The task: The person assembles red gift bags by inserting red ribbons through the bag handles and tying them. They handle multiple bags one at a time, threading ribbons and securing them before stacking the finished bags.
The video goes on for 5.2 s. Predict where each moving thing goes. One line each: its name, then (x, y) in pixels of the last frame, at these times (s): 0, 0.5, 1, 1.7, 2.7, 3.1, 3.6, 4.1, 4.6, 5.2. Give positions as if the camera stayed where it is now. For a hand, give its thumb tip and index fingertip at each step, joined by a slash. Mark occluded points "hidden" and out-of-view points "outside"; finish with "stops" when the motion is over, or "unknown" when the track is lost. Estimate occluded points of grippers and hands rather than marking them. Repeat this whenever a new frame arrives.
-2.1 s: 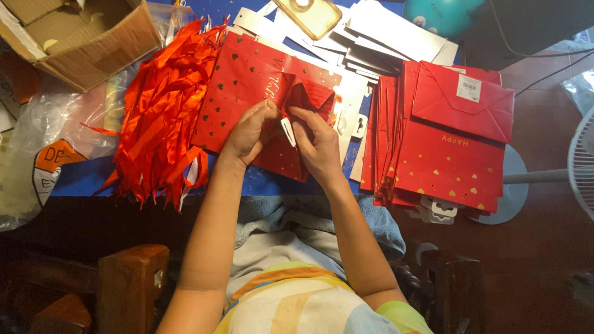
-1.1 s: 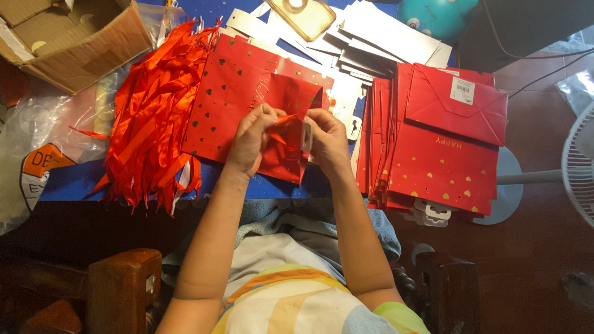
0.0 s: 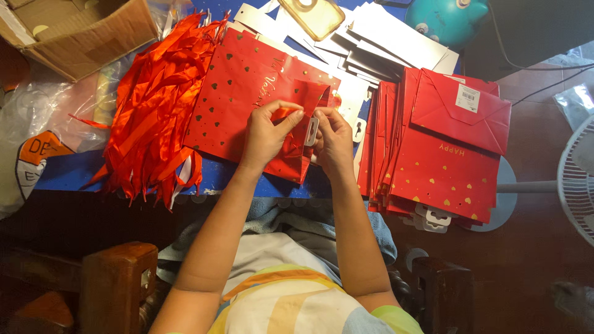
red satin ribbon: (288, 130) (283, 133) (257, 128) (248, 112) (263, 94) (265, 99) (264, 104) (255, 112) (250, 110) (249, 140)
left hand: (301, 113)/(299, 109) (276, 101)/(279, 104) (255, 126)/(249, 120) (299, 138)/(289, 134) (300, 136)/(298, 129) (300, 136)/(297, 127) (300, 137)/(298, 126) (287, 131)/(292, 124) (282, 128)/(285, 115) (141, 112)/(138, 102)
right hand: (320, 113)/(314, 113) (315, 114)/(312, 113) (314, 123)/(310, 111) (302, 148)/(300, 138) (306, 140)/(306, 139) (317, 140)/(312, 137) (311, 136)/(309, 134) (308, 136)/(308, 137) (314, 139)/(308, 135) (311, 148)/(311, 137)

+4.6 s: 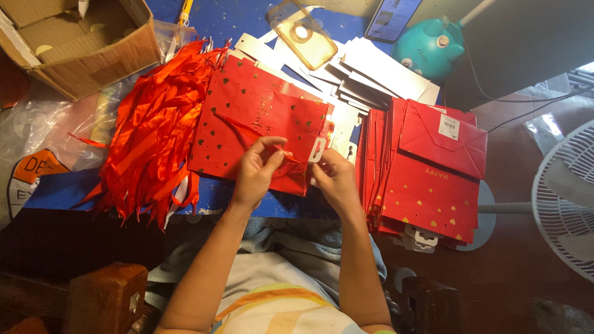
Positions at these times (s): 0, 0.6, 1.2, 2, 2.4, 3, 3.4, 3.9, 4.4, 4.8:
red gift bag with gold hearts: (261, 133) (260, 132) (253, 131) (256, 129) (258, 129) (248, 133) (252, 128) (250, 131) stops
red satin ribbon: (252, 135) (251, 163) (210, 162) (221, 152) (221, 158) (208, 153) (217, 141) (219, 146) (207, 158) (204, 150)
left hand: (282, 153)/(286, 141) (149, 136)/(147, 126) (289, 171)/(294, 160) (290, 163)/(290, 154) (288, 164)/(290, 156) (287, 162)/(276, 162) (293, 162)/(283, 161) (291, 164)/(282, 159) (281, 162)/(275, 157) (280, 163)/(274, 160)
right hand: (312, 163)/(306, 159) (308, 171)/(308, 161) (306, 174)/(300, 161) (306, 162)/(301, 156) (311, 159)/(307, 152) (299, 165)/(295, 156) (304, 166)/(301, 160) (309, 165)/(302, 158) (303, 165)/(300, 152) (297, 166)/(294, 156)

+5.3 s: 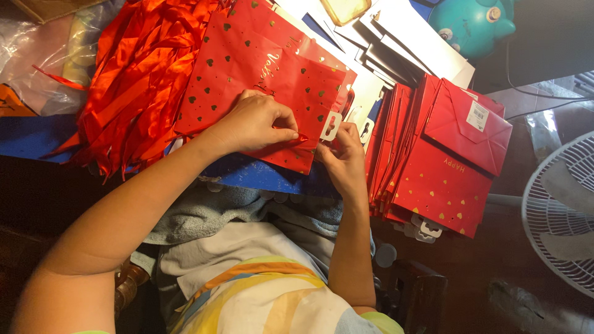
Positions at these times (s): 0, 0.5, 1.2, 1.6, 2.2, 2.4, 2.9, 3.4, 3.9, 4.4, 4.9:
red satin ribbon: (303, 139) (301, 138) (297, 140) (292, 135) (304, 139) (318, 144) (317, 144) (323, 148) (340, 149) (336, 150) (331, 149)
right hand: (317, 142)/(318, 128) (319, 140)/(318, 129) (321, 138)/(322, 128) (316, 144)/(317, 129) (328, 138)/(327, 128) (316, 144)/(318, 127) (316, 149)/(315, 130) (318, 147)/(324, 132) (335, 137)/(333, 135) (324, 142)/(325, 136) (320, 144)/(319, 134)

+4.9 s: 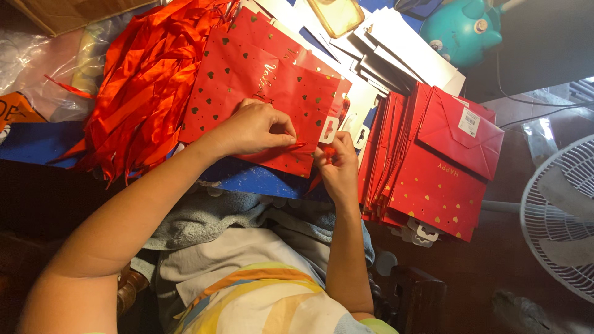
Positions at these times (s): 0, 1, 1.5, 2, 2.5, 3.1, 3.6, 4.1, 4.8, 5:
red gift bag with gold hearts: (261, 104) (260, 106) (264, 108) (266, 110) (266, 115) (266, 115) (284, 125) (246, 131) (269, 129) (277, 128)
red satin ribbon: (327, 152) (322, 155) (328, 152) (325, 154) (325, 155) (337, 161) (371, 168) (102, 76) hidden hidden
left hand: (291, 142)/(288, 138) (298, 140)/(306, 125) (307, 139)/(302, 137) (307, 143)/(301, 140) (308, 142)/(301, 141) (317, 153)/(302, 143) (354, 165)/(356, 160) (40, 76)/(36, 70) (287, 198)/(295, 142) (295, 189)/(310, 140)
right hand: (316, 147)/(314, 138) (319, 157)/(314, 136) (323, 154)/(321, 137) (324, 155)/(324, 136) (321, 148)/(319, 143) (336, 154)/(334, 141) (353, 165)/(351, 158) (310, 77)/(300, 45) (326, 110)/(346, 81) (329, 111)/(344, 81)

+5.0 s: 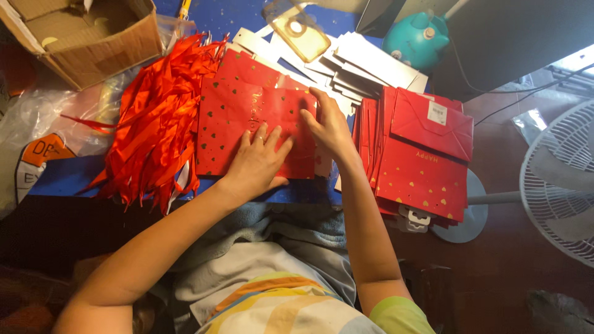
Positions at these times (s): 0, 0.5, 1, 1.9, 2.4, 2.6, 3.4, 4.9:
red gift bag with gold hearts: (259, 128) (312, 74) (331, 56) (320, 40) (271, 86) (267, 92) (295, 90) (254, 83)
red satin ribbon: hidden hidden hidden hidden hidden hidden (279, 90) (298, 75)
left hand: (284, 182)/(290, 138) (309, 122)/(326, 100) (333, 118)/(353, 95) (322, 100)/(340, 76) (299, 153)/(310, 122) (311, 131)/(298, 82) (266, 96)/(278, 102) (299, 79)/(294, 85)
right hand: (303, 113)/(311, 88) (373, 29)/(373, 16) outside/(337, 3) (383, 19)/outside (345, 69)/(330, 55) (329, 83)/(322, 66) (335, 101)/(321, 69) (307, 98)/(298, 86)

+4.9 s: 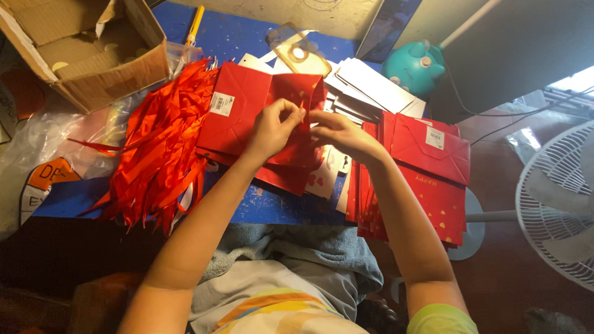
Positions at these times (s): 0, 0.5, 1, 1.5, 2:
red gift bag with gold hearts: (262, 116) (251, 131) (251, 129) (254, 136) (253, 135)
red satin ribbon: (303, 106) (276, 115) (288, 128) (295, 133) (293, 131)
left hand: (303, 110)/(298, 115) (264, 112)/(269, 120) (280, 142)/(287, 136) (298, 157)/(300, 143) (293, 146)/(288, 144)
right hand: (312, 129)/(302, 116) (291, 152)/(289, 138) (300, 154)/(299, 148) (312, 155)/(310, 151) (313, 156)/(314, 154)

